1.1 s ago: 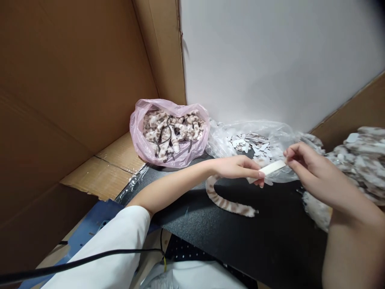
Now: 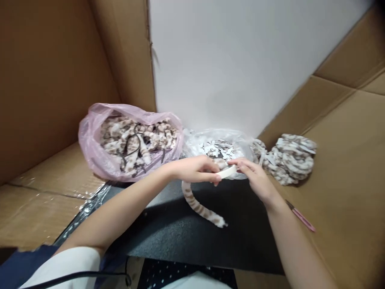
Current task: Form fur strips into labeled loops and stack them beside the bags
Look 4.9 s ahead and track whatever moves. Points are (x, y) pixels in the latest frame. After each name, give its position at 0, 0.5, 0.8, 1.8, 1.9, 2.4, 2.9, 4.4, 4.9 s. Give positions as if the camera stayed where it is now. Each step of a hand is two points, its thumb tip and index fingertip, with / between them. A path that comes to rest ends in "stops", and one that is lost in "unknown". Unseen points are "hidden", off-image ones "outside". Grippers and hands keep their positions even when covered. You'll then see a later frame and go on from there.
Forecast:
striped fur strip: (187, 189) (188, 191) (187, 190) (185, 185) (183, 182) (175, 181) (173, 182) (173, 182) (174, 185)
white tape roll: (225, 172) (224, 169) (223, 170) (219, 178) (219, 177) (203, 180) (199, 179) (198, 176) (199, 175)
left hand: (224, 179)/(218, 186) (223, 182)/(209, 185) (223, 183)/(208, 186) (218, 184)/(204, 190) (217, 182)/(202, 187) (211, 179)/(196, 184) (207, 181)/(197, 185) (206, 177)/(194, 183) (209, 170)/(193, 175)
right hand: (238, 160)/(229, 161) (238, 165)/(236, 162) (240, 165)/(234, 167) (230, 176)/(231, 188) (229, 177)/(233, 190) (260, 181)/(261, 198) (249, 185)/(253, 200) (211, 172)/(211, 185) (212, 182)/(219, 192)

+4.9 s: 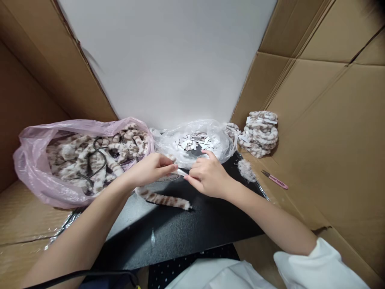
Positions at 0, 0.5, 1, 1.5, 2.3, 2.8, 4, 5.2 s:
striped fur strip: (144, 193) (132, 192) (120, 204) (151, 200) (167, 183) (167, 186) (176, 189) (191, 190)
white tape roll: (170, 175) (165, 176) (162, 177) (164, 181) (157, 179) stops
piece of white tape: hidden (198, 194) (202, 210) (255, 172) (213, 133) (233, 121) hidden hidden
left hand: (179, 167)/(164, 177) (160, 167)/(147, 181) (174, 178)/(164, 188) (172, 168)/(161, 180) (197, 147)/(192, 153) (197, 149)/(187, 155) (196, 151)/(191, 152) (204, 174)/(205, 181)
right hand: (184, 178)/(194, 185) (199, 206)/(204, 214) (217, 203)/(205, 197) (258, 173)/(246, 176) (202, 155)/(207, 131) (236, 137)/(222, 140) (196, 151)/(199, 165) (201, 168)/(206, 175)

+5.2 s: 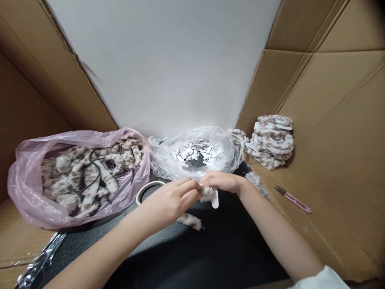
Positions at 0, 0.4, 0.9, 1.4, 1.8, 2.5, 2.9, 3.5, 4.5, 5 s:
striped fur strip: (182, 218) (184, 216) (183, 215) (180, 214) (179, 214) (176, 214) (171, 214) (167, 216) (180, 209) (183, 205)
piece of white tape: hidden (191, 168) (195, 167) (198, 162) (198, 163) (197, 162) (193, 168) (193, 185) (195, 173) (196, 169)
small white label: (215, 198) (213, 197) (212, 196) (210, 194) (210, 191) (203, 189) (205, 193) hidden (204, 191) (205, 192)
left hand: (198, 198)/(201, 205) (201, 196)/(202, 203) (195, 188)/(199, 193) (200, 189)/(205, 186) (195, 183)/(202, 183) (199, 182)/(198, 184) (196, 181)/(187, 186) (194, 181)/(190, 191) (192, 183)/(196, 185) (193, 185)/(201, 181)
right hand: (196, 188)/(203, 197) (190, 182)/(195, 184) (190, 173)/(197, 178) (192, 171)/(197, 178) (193, 170)/(198, 177) (192, 172)/(197, 175) (190, 180)/(196, 183) (193, 180)/(191, 187) (195, 169)/(197, 175) (193, 176)/(201, 165)

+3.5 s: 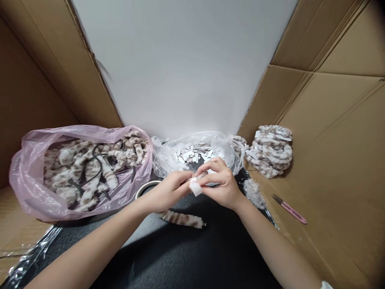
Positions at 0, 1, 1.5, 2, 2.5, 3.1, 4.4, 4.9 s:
striped fur strip: (169, 215) (181, 209) (184, 206) (180, 204) (180, 204) (179, 207) (195, 202) (187, 208)
piece of white tape: (196, 187) (197, 176) (198, 171) (204, 170) (201, 173) (200, 180) (211, 175) (207, 185)
small white label: hidden (205, 193) (206, 195) (212, 195) (205, 197) hidden (218, 197) (214, 195)
left hand: (197, 183)/(191, 193) (194, 185)/(197, 187) (195, 187)/(203, 184) (197, 186)/(199, 187) (197, 184)/(189, 184) (196, 178)/(192, 181) (195, 189)/(201, 190) (190, 183)/(196, 184)
right hand: (195, 182)/(193, 188) (198, 171)/(199, 177) (195, 178)/(203, 168) (198, 176)/(208, 164) (198, 183)/(208, 169) (204, 179)/(206, 179) (209, 182)/(217, 174) (213, 183)/(216, 187)

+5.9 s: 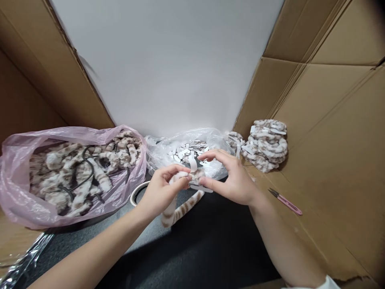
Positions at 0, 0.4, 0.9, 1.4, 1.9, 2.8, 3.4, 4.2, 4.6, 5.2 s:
striped fur strip: (168, 218) (167, 220) (165, 218) (163, 218) (161, 217) (167, 205) (186, 198) (182, 197) stops
piece of white tape: (193, 163) (195, 171) (188, 180) (188, 184) (185, 183) (192, 176) (192, 174) (193, 171) (194, 172) hidden
left hand: (194, 176)/(192, 175) (192, 179)/(185, 180) (188, 175)/(182, 176) (188, 180)/(184, 180) (192, 177)/(187, 176) (188, 178)/(190, 178) (192, 187)/(195, 188) (192, 180)/(194, 181) (194, 181)/(196, 183) (195, 178)/(185, 181)
right hand: (201, 179)/(200, 163) (192, 178)/(197, 181) (193, 183)/(189, 191) (192, 185)/(190, 192) (196, 188)/(199, 179) (192, 176)/(197, 176) (192, 183)/(197, 172) (193, 174)/(202, 168) (192, 170)/(203, 167) (193, 175)/(201, 171)

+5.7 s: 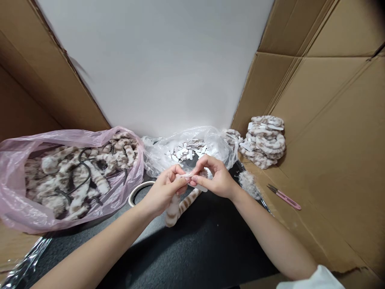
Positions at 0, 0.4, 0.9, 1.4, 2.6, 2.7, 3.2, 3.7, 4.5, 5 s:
striped fur strip: (172, 218) (172, 220) (169, 216) (168, 203) (157, 202) (160, 200) (179, 189) (200, 190) (193, 184) (192, 189)
small white label: (201, 187) hidden hidden hidden (165, 155) (165, 155) hidden hidden hidden hidden
left hand: (192, 175)/(182, 178) (193, 178)/(182, 180) (191, 177)/(182, 174) (192, 181)/(192, 179) (170, 158)/(174, 162) (171, 159)/(174, 158) (162, 152)/(158, 172) (182, 170)/(187, 171) (185, 170)/(191, 168) (188, 173)/(190, 181)
right hand: (192, 179)/(198, 174) (198, 183)/(196, 178) (195, 179)/(191, 176) (190, 179)/(202, 188) (173, 188)/(168, 222) (164, 195)/(154, 225) (213, 151)/(208, 154) (237, 137)/(229, 149) (203, 167)/(216, 175) (193, 169)/(204, 180)

